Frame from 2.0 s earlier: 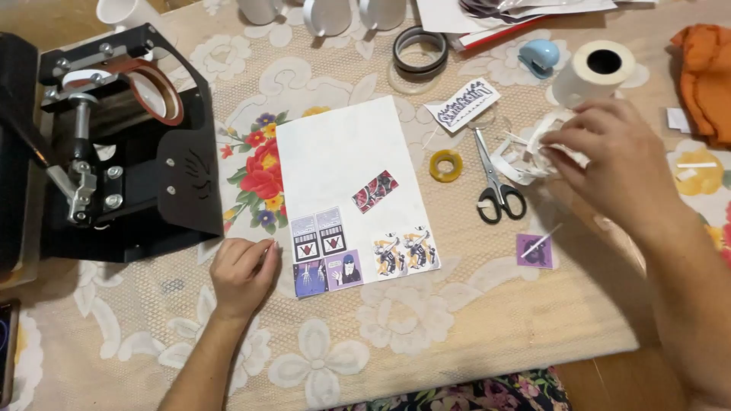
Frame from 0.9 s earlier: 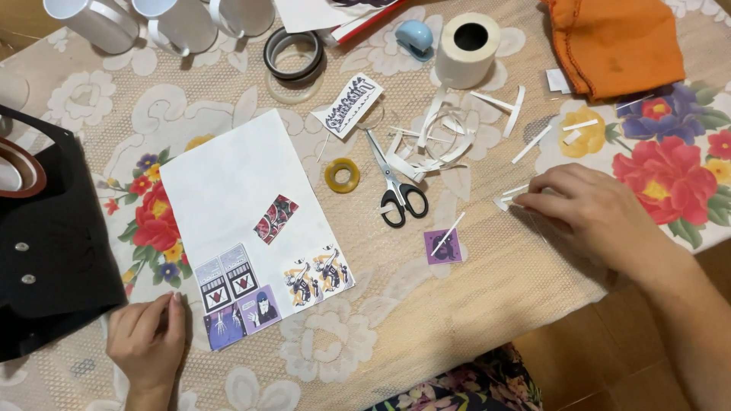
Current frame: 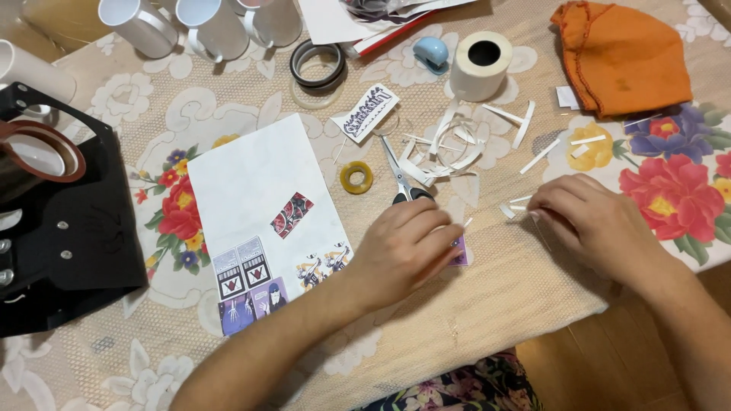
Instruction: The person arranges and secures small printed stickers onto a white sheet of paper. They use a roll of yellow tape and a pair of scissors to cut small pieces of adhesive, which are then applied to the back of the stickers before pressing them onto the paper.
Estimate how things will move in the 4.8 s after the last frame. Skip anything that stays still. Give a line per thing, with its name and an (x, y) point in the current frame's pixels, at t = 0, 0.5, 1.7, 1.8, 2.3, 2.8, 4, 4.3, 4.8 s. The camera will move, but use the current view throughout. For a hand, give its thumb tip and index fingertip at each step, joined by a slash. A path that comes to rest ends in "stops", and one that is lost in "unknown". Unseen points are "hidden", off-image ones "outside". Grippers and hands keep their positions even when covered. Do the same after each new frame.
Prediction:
purple two-panel sticker: (254, 306) (254, 306) (254, 306) (294, 290) (250, 328) (250, 355) (248, 369) stops
small white adhesive strip: (509, 211) (530, 227) hidden hidden hidden hidden hidden hidden hidden
left hand: (462, 245)/(457, 230) (518, 226)/(511, 229) (305, 310)/(313, 286) (287, 315)/(300, 286) (260, 333)/(261, 326) (249, 357)/(266, 337) (258, 374)/(278, 341) (260, 370)/(282, 338) (260, 373)/(283, 336)
right hand: (536, 216)/(536, 209) (546, 229)/(544, 229) unknown

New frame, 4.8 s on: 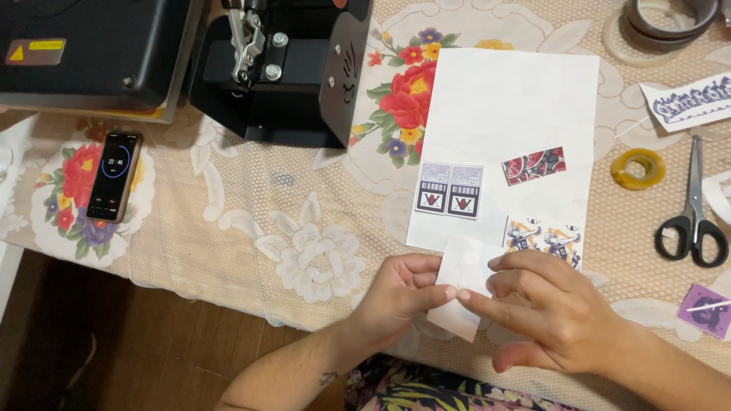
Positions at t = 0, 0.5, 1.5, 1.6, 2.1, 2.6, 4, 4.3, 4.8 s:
purple two-panel sticker: (464, 287) (416, 265) (453, 221) (454, 221) (451, 227) (451, 228) (444, 229) stops
left hand: (455, 290)/(469, 267) (414, 273)/(420, 249) (425, 243)/(432, 181) (418, 241)/(427, 184) (412, 242)/(422, 179) (412, 246)/(422, 177) (410, 246)/(423, 184) stops
right hand: (501, 369)/(465, 296) (477, 268)/(458, 224) (484, 219)/(479, 209) (484, 220)/(478, 211) (482, 227)/(474, 216) (482, 227)/(474, 217) (472, 259)/(472, 210) (471, 260)/(472, 211) (473, 260)/(472, 217)

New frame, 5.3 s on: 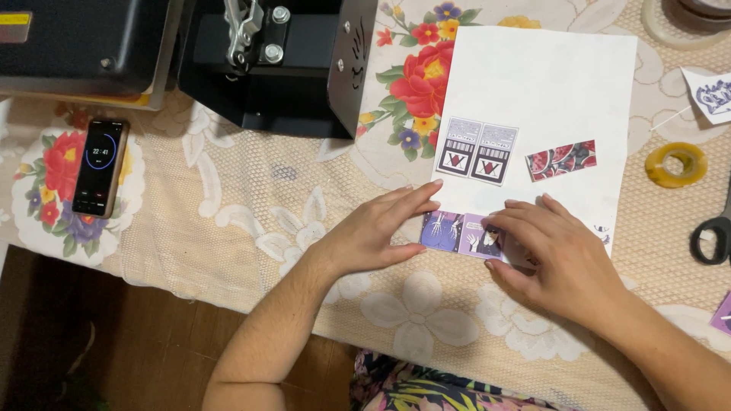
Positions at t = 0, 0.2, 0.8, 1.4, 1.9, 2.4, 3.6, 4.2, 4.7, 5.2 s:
purple two-panel sticker: (461, 233) (463, 234) (462, 233) (462, 232) (463, 232) (462, 232) (481, 233) stops
left hand: (424, 253)/(438, 183) (425, 253)/(437, 183) (424, 254)/(437, 182) (424, 249)/(432, 238) (424, 249)/(433, 241) (424, 250)/(430, 239) (459, 306)/(479, 238) (522, 290)/(535, 256) (548, 297)/(563, 280) (596, 298)/(597, 286)
right hand: (492, 266)/(489, 221) (493, 266)/(490, 222) (491, 265)/(488, 226) (491, 262)/(487, 239) (487, 266)/(488, 238) (461, 279)/(464, 240) (691, 268)/(701, 244) outside outside (660, 186)/(669, 168)

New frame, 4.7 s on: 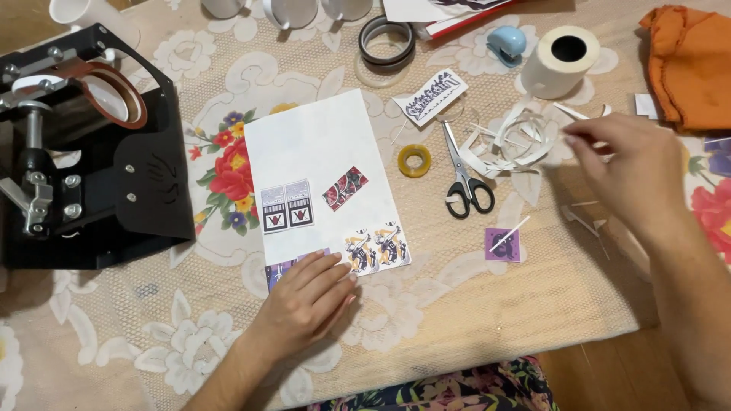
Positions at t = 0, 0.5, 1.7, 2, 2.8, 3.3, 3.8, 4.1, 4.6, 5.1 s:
yellow tape roll: (413, 161) (412, 163) (376, 261) (370, 261) (367, 254) (366, 269) (371, 269) (371, 272) (370, 283) (370, 281)
left hand: (356, 299)/(358, 281) (358, 287)/(360, 277) (351, 268)/(350, 243) (367, 276)/(354, 253) (370, 275)/(358, 255) (359, 266)/(362, 255) (357, 277)/(353, 248) (358, 281)/(356, 266) (352, 282)/(357, 280) (351, 284)/(354, 259)
right hand: (563, 142)/(560, 133) (420, 179)/(419, 164) (381, 292)/(385, 262) (376, 279)/(382, 263) (370, 272)/(372, 264) (366, 282)/(371, 266) (367, 293)/(378, 270) (370, 299)/(382, 271) (373, 309)/(376, 278) (378, 302)/(382, 273)

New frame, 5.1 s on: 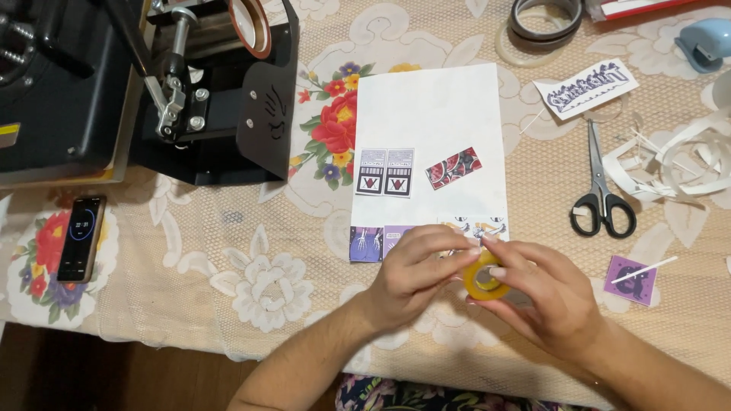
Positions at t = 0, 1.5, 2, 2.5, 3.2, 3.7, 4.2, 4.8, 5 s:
yellow tape roll: (487, 276) (474, 275) (469, 267) stops
left hand: (459, 272)/(473, 247) (480, 308)/(476, 283) (482, 298)/(465, 277) stops
right hand: (474, 300)/(498, 272) (480, 301)/(494, 275) (484, 299)/(494, 286) (477, 295)/(491, 277) (480, 296)/(480, 276) (483, 297)/(479, 278) (485, 296)/(479, 276) (489, 298)/(486, 286) (485, 299)/(484, 284)

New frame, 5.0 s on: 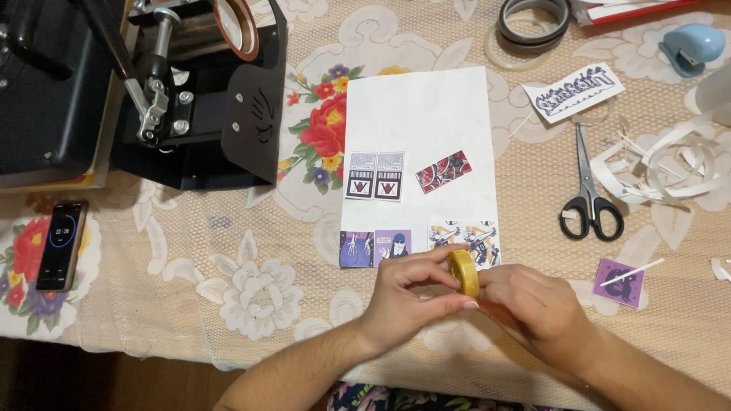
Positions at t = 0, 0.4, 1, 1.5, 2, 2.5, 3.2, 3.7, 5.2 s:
yellow tape roll: (464, 273) (456, 271) (457, 274) (476, 281) (480, 270) (479, 271) (457, 268) (458, 271) (452, 266)
left hand: (474, 304)/(462, 286) (470, 296)/(456, 241) (473, 298)/(454, 246) (458, 294)/(482, 253) (449, 268)/(455, 256) (444, 271)/(443, 264) (464, 296)/(448, 248) (468, 298)/(447, 255) (456, 283)/(442, 256)
right hand: (477, 306)/(476, 291) (490, 296)/(491, 284) (497, 285)/(493, 280) (466, 310)/(479, 280) (468, 292)/(495, 272) (467, 298)/(494, 272) (476, 291)/(476, 275) (480, 295)/(478, 283) (484, 291)/(485, 272)

